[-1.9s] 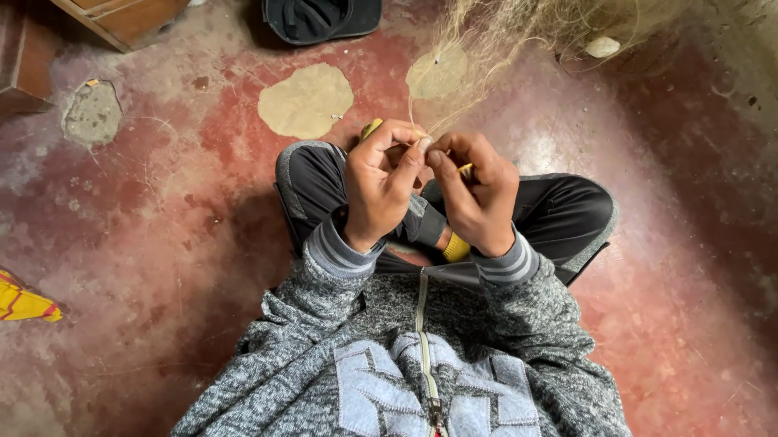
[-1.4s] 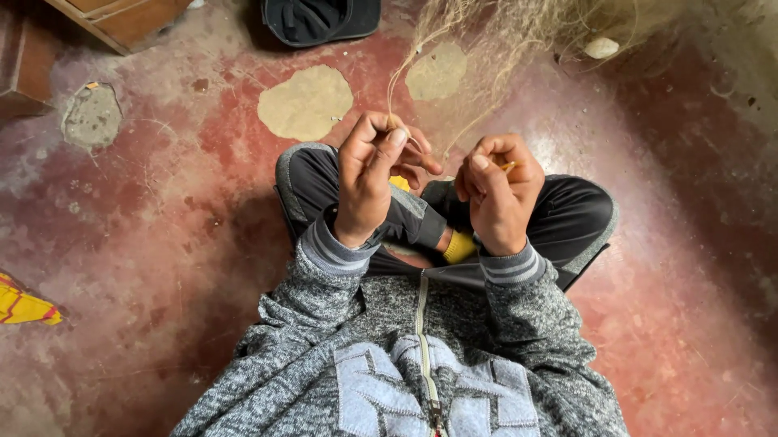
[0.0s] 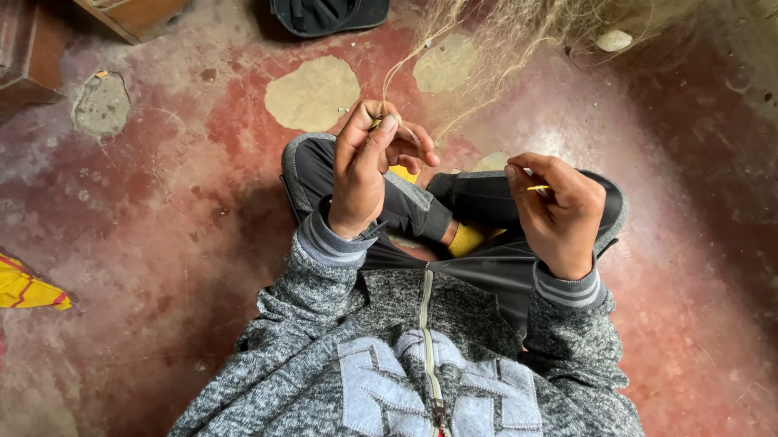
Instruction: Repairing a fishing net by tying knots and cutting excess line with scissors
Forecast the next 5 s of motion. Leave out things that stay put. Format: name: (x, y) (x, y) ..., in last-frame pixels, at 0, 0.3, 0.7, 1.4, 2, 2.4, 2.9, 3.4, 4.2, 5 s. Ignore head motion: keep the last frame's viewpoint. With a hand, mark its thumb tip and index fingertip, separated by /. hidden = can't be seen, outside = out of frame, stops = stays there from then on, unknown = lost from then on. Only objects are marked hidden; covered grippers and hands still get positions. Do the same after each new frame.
tan mesh fishing net: (513, 36) (513, 39) (512, 39) (514, 44) (515, 47) (515, 47) (514, 50) (529, 52) (536, 47) (535, 10)
yellow netting needle: (539, 188) (540, 189) (539, 191) (479, 237) (476, 248) (480, 253) (509, 245) (461, 262) (452, 269) (498, 214)
left hand: (387, 120)/(396, 123) (387, 120)/(394, 122) (387, 117)/(395, 119) (390, 117)/(396, 119) (392, 122)/(401, 121) (392, 120)/(400, 121) (393, 124)/(398, 126) (461, 147)/(459, 141) (468, 138)/(463, 144) (436, 96)/(447, 102)
right hand: (514, 164)/(509, 164) (518, 164)/(516, 166) (518, 165)/(516, 165) (461, 219)/(451, 213) (454, 229)/(445, 221) (454, 232)/(445, 226) (482, 222)/(475, 216) (443, 242)/(434, 237) (443, 240)/(428, 239) (488, 183)/(474, 171)

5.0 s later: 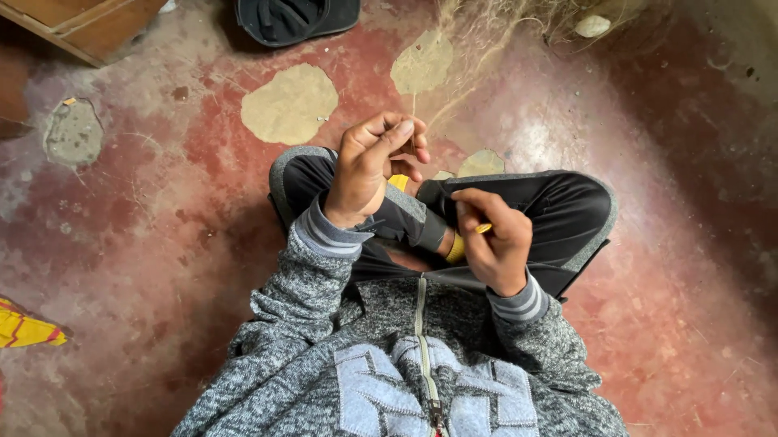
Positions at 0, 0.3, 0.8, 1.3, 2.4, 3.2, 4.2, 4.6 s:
tan mesh fishing net: (501, 32) outside outside outside outside outside outside outside
yellow netting needle: (483, 228) (508, 208) (471, 169) (528, 163) (554, 373) (523, 353) stops
black-handled scissors: hidden hidden hidden hidden hidden hidden (657, 194) (488, 132)
left hand: (408, 123)/(420, 127) (397, 94)/(402, 96) (356, 66)/(360, 70) (347, 73)/(351, 76) (414, 89)/(425, 98) (421, 11)/(420, 12) (383, 62)/(369, 42) (375, 65)/(366, 54)
right hand: (467, 208)/(452, 196) (478, 155)/(463, 143) (421, 103)/(410, 102) (465, 104)/(452, 110) (490, 283)/(610, 256) (633, 204)/(628, 210) (633, 213)/(651, 203) (462, 161)/(491, 125)

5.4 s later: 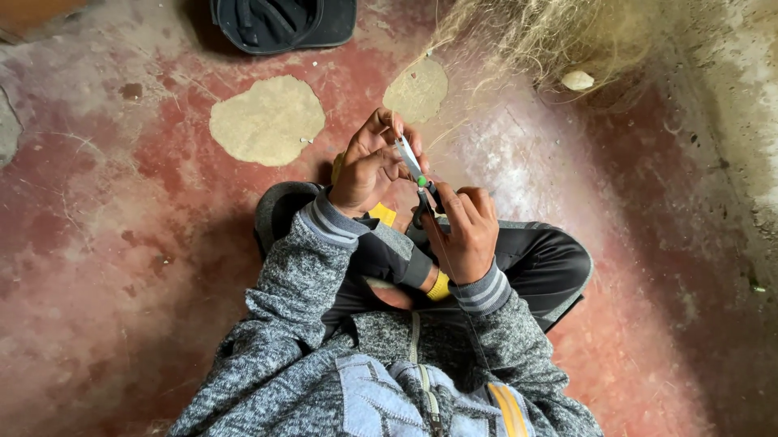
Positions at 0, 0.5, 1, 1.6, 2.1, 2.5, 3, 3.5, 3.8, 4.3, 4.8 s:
tan mesh fishing net: (529, 42) (531, 43) (536, 51) (536, 59) (546, 58) (598, 66) (620, 92) (624, 94) (663, 107) (682, 117) (577, 78)
black-handled scissors: (422, 182) (508, 192) (477, 190) (464, 194) (455, 193) stops
left hand: (403, 147)/(396, 133) (380, 140)/(403, 125) (371, 149)/(402, 128) (359, 148)/(400, 129) (355, 147)/(400, 125) (340, 141)/(378, 125) (367, 144)/(400, 138) (415, 128)/(445, 108) (434, 92)/(439, 115) (421, 165)/(422, 165) (487, 224)/(476, 212)
right hand: (424, 208)/(434, 184) (485, 200)/(502, 182) (478, 208)/(486, 195) (475, 205)/(476, 204) (454, 174)/(421, 171) (587, 203)/(538, 158) (597, 227)/(556, 205) (572, 213)/(548, 221) (613, 245)/(590, 251) (671, 241)/(649, 220) (573, 236)/(529, 161)

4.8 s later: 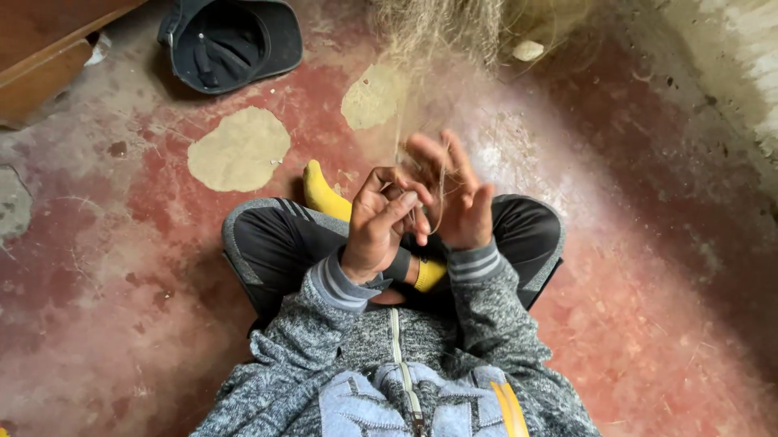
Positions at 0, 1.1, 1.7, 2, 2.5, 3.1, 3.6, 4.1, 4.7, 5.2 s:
tan mesh fishing net: (456, 36) (531, 40) (532, 34) (543, 39) (540, 40) (479, 28) (488, 45) (574, 47) (577, 59) (587, 54)
left hand: (411, 193)/(402, 184) (354, 144)/(371, 139) (371, 159)/(389, 150) (376, 163)/(391, 153) (374, 164)/(389, 155) (394, 172)/(411, 157) (423, 160)/(434, 147) (380, 136)/(392, 139) (362, 181)/(375, 188) (366, 183)/(379, 189)
right hand: (498, 188)/(449, 128) (627, 158)/(633, 150) (596, 170)/(613, 165) (600, 177)/(617, 179) (599, 174)/(608, 178) (471, 202)/(467, 190) (511, 173)/(492, 179) (620, 186)/(602, 179) (650, 196)/(637, 181) (647, 193)/(633, 181)

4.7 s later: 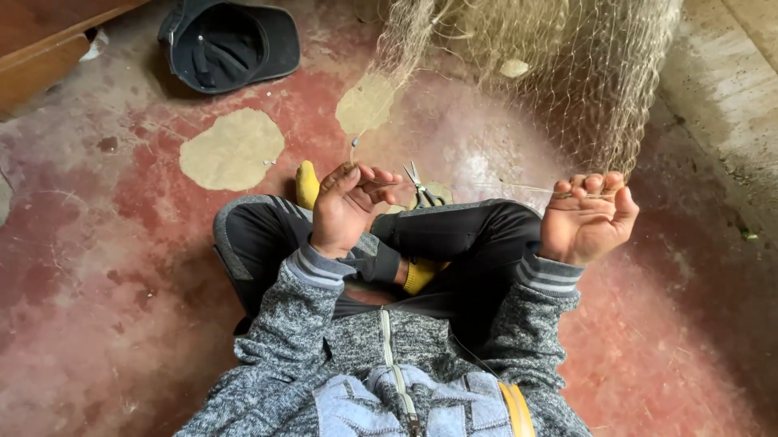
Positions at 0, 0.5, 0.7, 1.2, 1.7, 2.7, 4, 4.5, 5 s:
tan mesh fishing net: (559, 61) (568, 57) (569, 58) (558, 59) (534, 58) (514, 59) (548, 64) (564, 67) (570, 69)
left hand: (357, 172)/(370, 178) (361, 174)/(374, 179) (363, 170)/(377, 173) (368, 167)/(380, 169) (377, 179)/(390, 182) (374, 183)/(387, 185) (392, 144)/(420, 142) (380, 153)/(397, 149) (374, 159)/(372, 178)
right hand: (626, 191)/(614, 177) (624, 190)/(611, 178) (619, 191)/(605, 179) (608, 180)/(596, 159) (599, 194)/(577, 153) (534, 160)/(518, 160) (581, 206)/(563, 178) (609, 209)/(594, 179) (611, 212)/(593, 184)

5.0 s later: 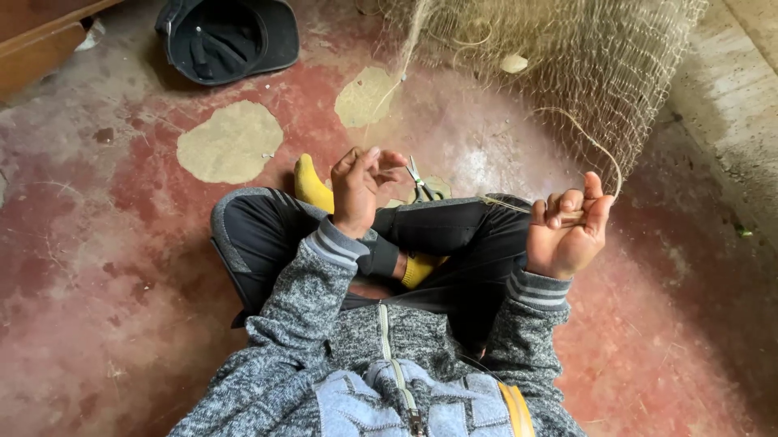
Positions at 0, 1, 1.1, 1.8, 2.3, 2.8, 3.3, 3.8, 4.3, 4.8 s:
tan mesh fishing net: (571, 58) (563, 57) (559, 50) (488, 38) (511, 50) (558, 58) (570, 66) (571, 71) (590, 81) (575, 76)
left hand: (374, 148)/(372, 168) (371, 179)/(379, 200) (386, 182)/(394, 201) (410, 178)/(423, 191) (438, 99)/(505, 120) (357, 106)/(367, 121) (316, 108)/(325, 125) (449, 109)/(473, 129) (427, 110)/(439, 125) (380, 124)/(388, 141)
right hand: (610, 203)/(592, 176) (600, 187)/(579, 169) (596, 190)/(568, 164) (482, 182)/(445, 148) (553, 225)/(519, 195) (598, 213)/(575, 180) (617, 218)/(602, 191) (594, 233)/(580, 211) (645, 243)/(633, 223) (621, 210)/(611, 193)

